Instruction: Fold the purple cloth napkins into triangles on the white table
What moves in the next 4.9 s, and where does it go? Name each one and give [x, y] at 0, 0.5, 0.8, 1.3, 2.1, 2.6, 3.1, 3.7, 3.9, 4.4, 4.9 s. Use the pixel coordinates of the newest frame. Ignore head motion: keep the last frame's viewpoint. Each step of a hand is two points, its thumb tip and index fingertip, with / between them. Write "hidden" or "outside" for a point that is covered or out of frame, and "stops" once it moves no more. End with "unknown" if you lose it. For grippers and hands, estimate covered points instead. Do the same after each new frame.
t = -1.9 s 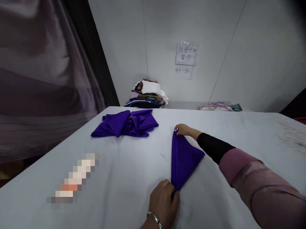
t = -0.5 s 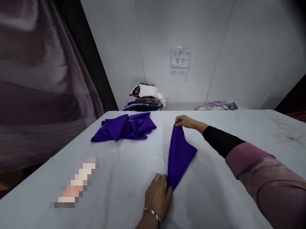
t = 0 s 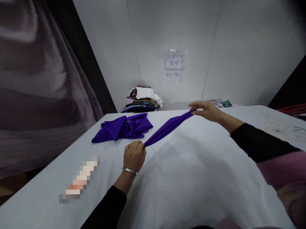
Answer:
purple cloth napkin: [169, 127] [175, 152] [177, 152] [175, 152] [175, 151] stops
left hand: [143, 148]/[145, 148] [147, 167]/[151, 165] [163, 163]/[165, 158] [165, 161]/[167, 160] [165, 158]/[166, 159] [163, 162]/[166, 161] [171, 165]/[174, 159] [165, 165]/[173, 161] [166, 163]/[173, 158] [169, 161]/[172, 158] [170, 161]/[172, 159]
right hand: [191, 113]/[188, 108] [205, 155]/[200, 157] [208, 159]/[197, 153] [193, 157]/[188, 158] [192, 155]/[189, 156] [193, 158]/[188, 158] [187, 160]/[181, 156] [183, 171]/[179, 158] [195, 155]/[189, 153] [198, 153]/[194, 152] [200, 153]/[196, 155]

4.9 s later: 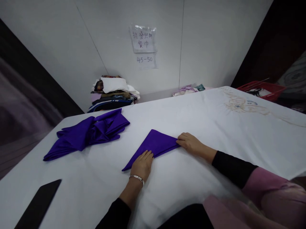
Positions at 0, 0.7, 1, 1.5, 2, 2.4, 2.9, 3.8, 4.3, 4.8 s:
left hand: [151, 158]/[154, 154] [152, 158]/[153, 154] [150, 157]/[152, 158] [148, 160]/[156, 155] [148, 160]/[156, 155] [147, 161]/[156, 155] [151, 161]/[155, 159] [124, 172]/[129, 168] [122, 173]/[127, 168] [122, 172]/[125, 173]
right hand: [179, 142]/[176, 144] [180, 141]/[179, 144] [181, 144]/[181, 148] [174, 147]/[170, 147] [159, 164]/[158, 148] [178, 152]/[177, 139] [151, 155]/[150, 143] [154, 158]/[151, 146] unknown

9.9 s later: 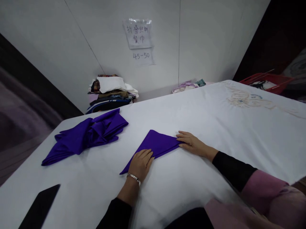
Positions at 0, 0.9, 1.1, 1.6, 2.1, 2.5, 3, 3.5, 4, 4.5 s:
purple cloth napkin: [154, 144] [154, 144] [154, 144] [154, 144] [154, 145] [153, 146] [162, 149] [169, 155] [171, 161] [161, 162]
left hand: [152, 157]/[154, 153] [152, 156]/[155, 153] [153, 158]/[154, 152] [151, 157]/[156, 155] [152, 160]/[155, 154] [147, 162]/[155, 153] [169, 164]/[167, 151] [176, 169]/[181, 158] [174, 173]/[179, 164] [159, 165]/[165, 162]
right hand: [181, 145]/[176, 140] [182, 147]/[176, 146] [182, 146]/[176, 145] [182, 143]/[177, 145] [184, 145]/[177, 144] [183, 145]/[176, 144] [193, 154]/[186, 155] [202, 169]/[190, 152] [192, 174]/[179, 153] [172, 163]/[163, 151]

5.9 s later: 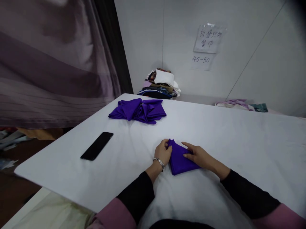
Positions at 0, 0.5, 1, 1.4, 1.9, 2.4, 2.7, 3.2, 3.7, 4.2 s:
purple cloth napkin: [181, 159] [181, 159] [181, 158] [180, 158] [180, 157] [180, 157] [181, 156] [190, 153] stops
left hand: [171, 147]/[170, 141] [168, 146]/[167, 138] [167, 143]/[165, 137] [167, 142]/[165, 138] [168, 142]/[166, 139] [169, 141]/[166, 140] [174, 139]/[170, 135] [170, 155]/[175, 159] [176, 163]/[175, 160] [176, 155]/[176, 155]
right hand: [185, 155]/[181, 142] [198, 159]/[195, 148] [201, 161]/[198, 150] [201, 161]/[198, 150] [201, 162]/[198, 153] [201, 164]/[202, 166] [204, 166]/[202, 167] [217, 163]/[209, 164] [213, 161]/[208, 157] [211, 158]/[204, 153]

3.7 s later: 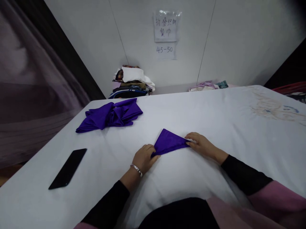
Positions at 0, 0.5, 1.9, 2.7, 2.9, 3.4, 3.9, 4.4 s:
left hand: [158, 155]/[157, 153] [156, 148]/[157, 148] [152, 154]/[156, 152] [151, 154]/[154, 152] [150, 154]/[154, 153] [149, 154]/[154, 153] stops
right hand: [188, 142]/[184, 140] [186, 140]/[181, 138] [190, 148]/[184, 147] [192, 149]/[190, 150] [193, 150]/[190, 151] [194, 153]/[190, 156] [185, 140]/[179, 138] [168, 159]/[163, 142]

